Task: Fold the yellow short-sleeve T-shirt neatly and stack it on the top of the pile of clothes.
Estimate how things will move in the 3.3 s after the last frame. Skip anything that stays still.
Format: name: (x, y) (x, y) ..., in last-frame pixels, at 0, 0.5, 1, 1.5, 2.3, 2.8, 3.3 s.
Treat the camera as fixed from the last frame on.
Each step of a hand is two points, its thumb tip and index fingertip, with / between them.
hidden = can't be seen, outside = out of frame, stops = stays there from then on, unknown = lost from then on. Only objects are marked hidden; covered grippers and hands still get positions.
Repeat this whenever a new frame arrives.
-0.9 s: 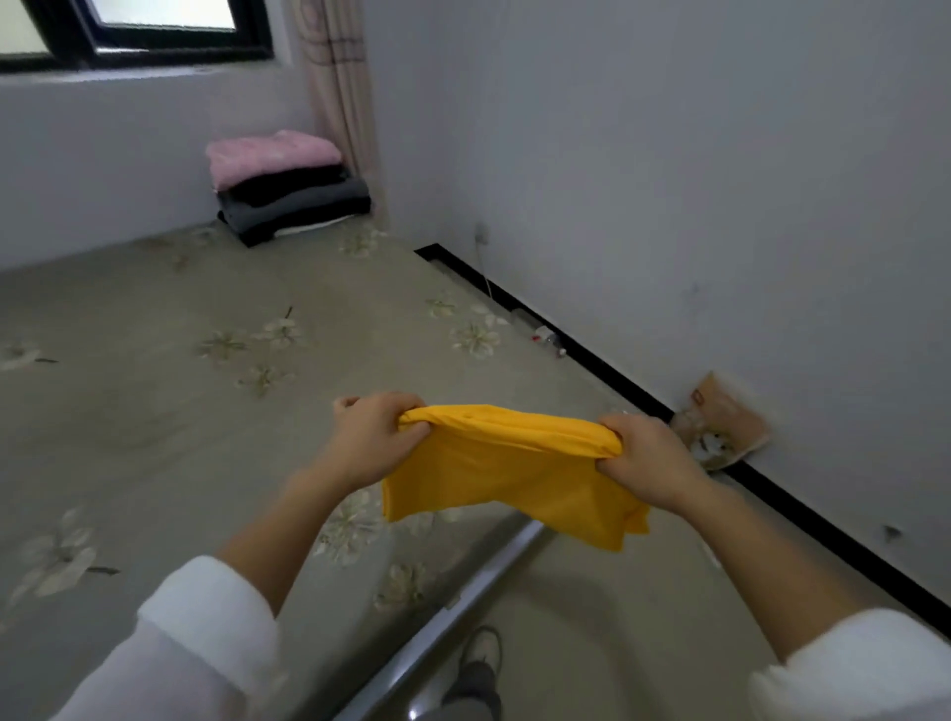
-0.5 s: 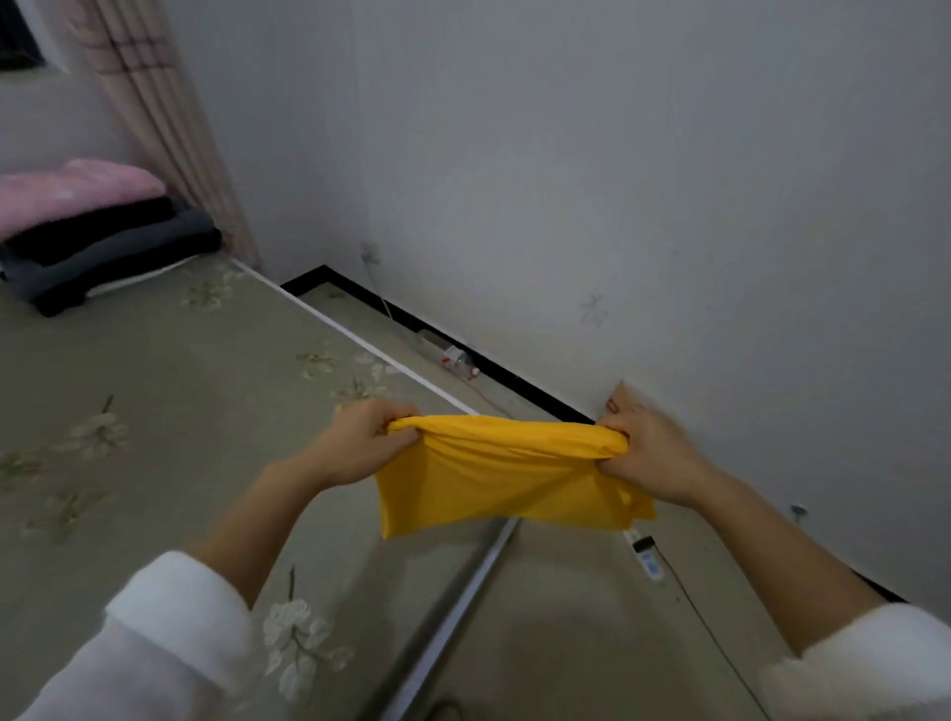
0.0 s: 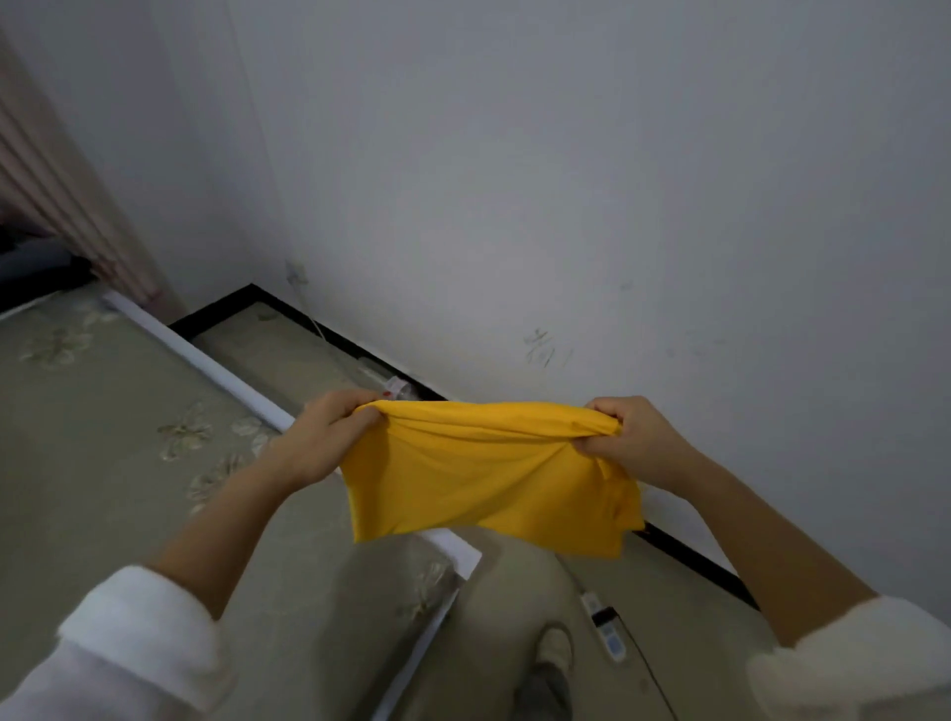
yellow folded T-shirt: (490, 467) (502, 308) (383, 243) (233, 189) outside outside outside
left hand: (383, 403)/(393, 421) (424, 310)/(431, 312) (309, 249)/(321, 254) (158, 193)/(161, 192) outside outside outside
right hand: (574, 440)/(576, 438) (554, 289)/(550, 287) (418, 220)/(417, 216) (263, 168)/(260, 163) (11, 110)/(16, 114) outside outside

